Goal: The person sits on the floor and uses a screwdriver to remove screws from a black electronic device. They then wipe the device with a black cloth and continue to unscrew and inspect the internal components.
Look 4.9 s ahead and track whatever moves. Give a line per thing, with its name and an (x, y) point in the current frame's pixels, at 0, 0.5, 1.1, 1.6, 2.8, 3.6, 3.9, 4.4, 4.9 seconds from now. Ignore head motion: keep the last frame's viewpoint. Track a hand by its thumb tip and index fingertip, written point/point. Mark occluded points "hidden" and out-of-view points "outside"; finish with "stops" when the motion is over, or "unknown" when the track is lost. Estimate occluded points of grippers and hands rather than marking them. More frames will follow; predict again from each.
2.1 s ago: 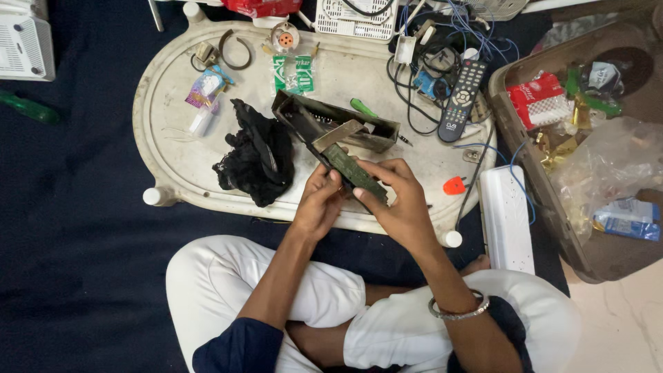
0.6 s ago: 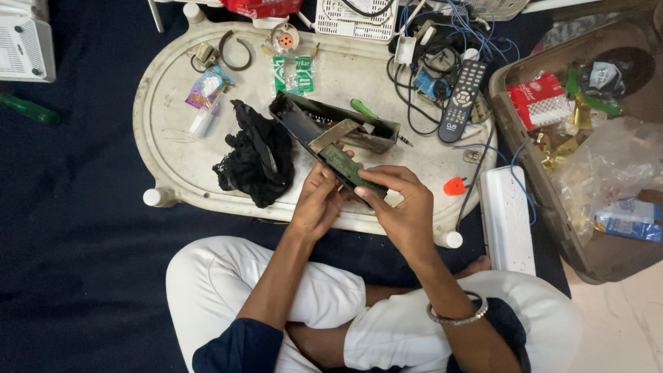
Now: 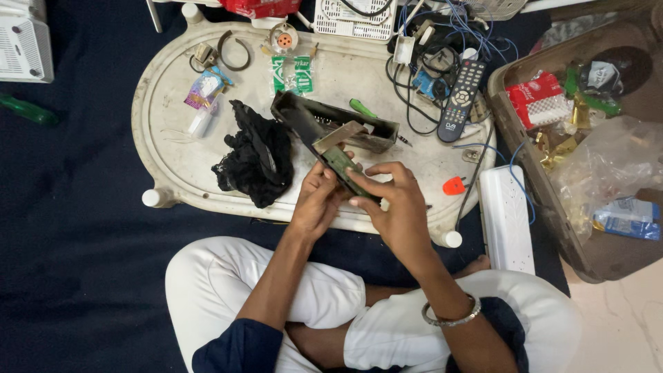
black plastic front panel: (325, 151) (324, 151) (324, 153) (333, 155) (341, 154) (340, 156) (342, 156) (332, 151) (327, 153)
left hand: (329, 169)/(345, 152) (329, 173)/(341, 150) (330, 174)/(345, 152) (331, 174)/(350, 153) (337, 172)/(354, 159) (339, 174)/(351, 160) (342, 175)/(355, 164) (333, 171)/(341, 161) (337, 170)/(338, 162)
right hand: (351, 204)/(351, 171) (355, 194)/(344, 173) (356, 192)/(343, 171) (352, 193)/(347, 163) (345, 196)/(354, 163) (345, 195)/(351, 167) (347, 196)/(352, 168) (345, 189)/(345, 161) (404, 177)/(402, 167)

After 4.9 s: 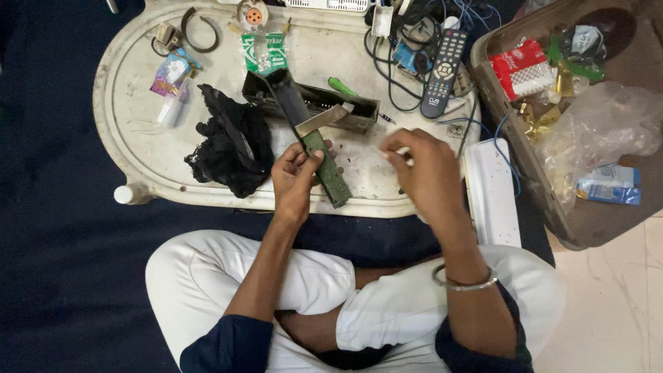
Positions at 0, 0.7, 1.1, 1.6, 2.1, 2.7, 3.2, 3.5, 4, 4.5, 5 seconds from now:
small dark screwdriver: (401, 192) hidden hidden (370, 171) (356, 158) (356, 152) (360, 177) (355, 173) hidden hidden hidden
left hand: (319, 155)/(320, 147) (320, 151)/(321, 135) (316, 149)/(317, 134) (315, 148)/(318, 134) (310, 149)/(314, 133) (312, 149)/(317, 136) (316, 148)/(316, 134) (310, 146)/(308, 131) (315, 148)/(307, 130) (319, 148)/(308, 128) (326, 152)/(312, 125)
right hand: (387, 158)/(386, 147) (377, 187)/(374, 160) (413, 173)/(407, 167) (367, 177)/(372, 167) (361, 157)/(353, 150) (363, 146)/(354, 137) (361, 177)/(360, 170) (355, 170)/(363, 170) (351, 159)/(347, 145) (348, 153)/(348, 147) (337, 149)/(337, 138)

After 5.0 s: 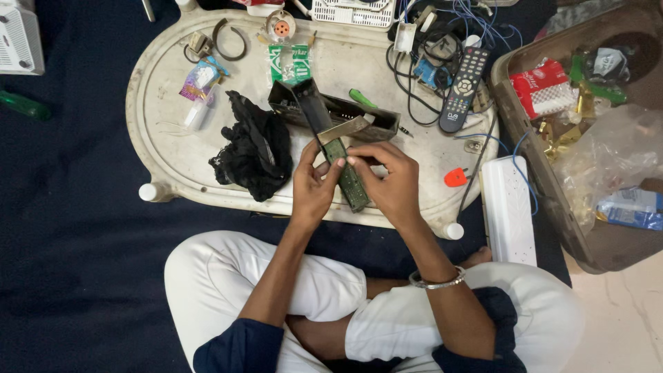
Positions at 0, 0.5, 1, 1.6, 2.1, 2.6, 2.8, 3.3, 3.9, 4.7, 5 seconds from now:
green circuit board with ribbon cable: (346, 174) (348, 177) (350, 178) (353, 181) (353, 181) (353, 179) (352, 179) (351, 179) (350, 178) (346, 156) (342, 156)
left hand: (342, 161)/(329, 134) (346, 165)/(332, 135) (350, 169)/(333, 139) stops
right hand: (353, 159)/(353, 148) (349, 161)/(349, 149) (349, 161)/(348, 150) (348, 169)/(345, 157) (349, 171)/(346, 157) (348, 168)/(346, 158) (348, 169)/(348, 160) (348, 172)/(349, 164) (348, 171)/(346, 163) (344, 168)/(348, 165) (339, 168)/(346, 164)

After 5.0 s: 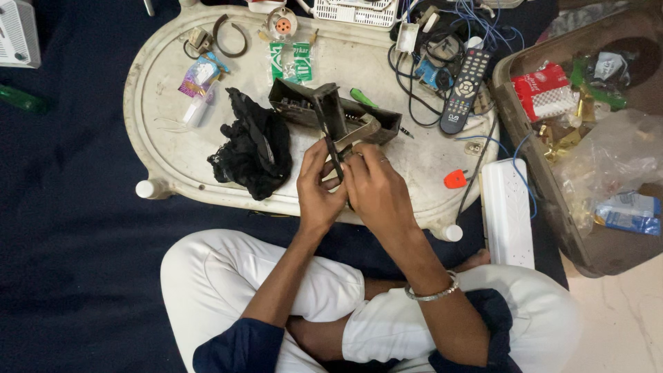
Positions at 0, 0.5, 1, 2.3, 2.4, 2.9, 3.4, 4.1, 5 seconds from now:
black plastic front panel: (336, 146) (335, 146) (333, 145) (330, 146) (327, 151) (334, 159) (336, 160) (335, 159) (331, 153)
green circuit board with ribbon cable: (346, 155) (345, 155) (344, 157) (344, 158) (341, 163) (350, 173) (353, 168) stops
left hand: (350, 170)/(331, 137) (351, 170)/(333, 138) (351, 170)/(331, 137) (347, 167)/(327, 143) (349, 172)/(326, 150) (356, 174)/(334, 160) (359, 172)/(338, 163) (347, 169)/(340, 163) (334, 161)/(336, 153)
right hand: (343, 168)/(350, 164) (347, 168)/(348, 162) (348, 167)/(347, 160) (344, 165)/(349, 156) (348, 162)/(353, 156) (361, 172)/(360, 164) (363, 184)/(359, 157) (355, 182)/(354, 155) (347, 185)/(350, 146)

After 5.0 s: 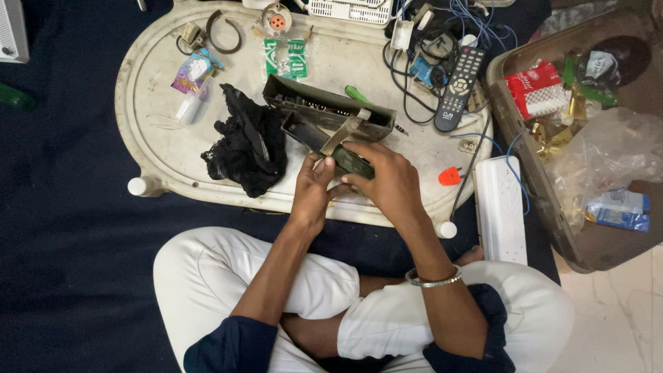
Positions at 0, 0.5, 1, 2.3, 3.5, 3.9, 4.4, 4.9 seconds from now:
green circuit board with ribbon cable: (352, 162) (352, 168) (367, 165) (362, 149) stops
left hand: (330, 158)/(332, 151) (336, 164)/(339, 150) (326, 160)/(330, 154) (322, 160)/(326, 152) (320, 158)/(324, 152) (319, 158)/(325, 154) (321, 161)/(327, 157) (324, 166)/(317, 155)
right hand: (344, 182)/(347, 144) (346, 152)/(350, 147) (382, 130)/(369, 136) (350, 178)/(344, 166) (353, 173)/(343, 166) (355, 177)/(348, 164) (355, 206)/(367, 168) (362, 197)/(370, 169)

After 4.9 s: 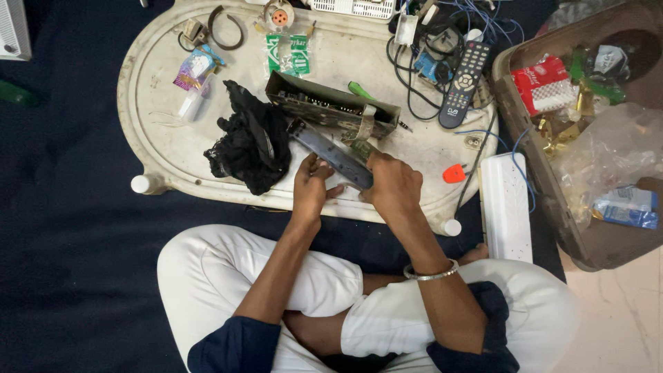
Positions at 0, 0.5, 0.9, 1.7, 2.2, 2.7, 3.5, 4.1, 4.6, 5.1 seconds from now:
black plastic front panel: (331, 155) (332, 159) (332, 159) (334, 156) (331, 154) (344, 160) stops
black cloth: (250, 140) (250, 140) (250, 140) (250, 140) (250, 140) (251, 149) (320, 150) (338, 166) (370, 133) (426, 32)
left hand: (326, 164)/(319, 153) (326, 163)/(313, 155) (322, 164)/(304, 159) (316, 163)/(303, 163) (328, 159)/(312, 151) (289, 175)/(281, 151) (368, 188)/(351, 165) (322, 177)/(322, 139) (297, 148)/(290, 137) (306, 159)/(283, 143)
right hand: (364, 195)/(372, 168) (362, 200)/(372, 168) (359, 202)/(371, 166) (352, 192)/(371, 171) (348, 175)/(359, 171) (338, 175)/(348, 171) (355, 180)/(361, 133) (336, 201)/(338, 143) (398, 143)/(398, 104) (407, 72)/(461, 3)

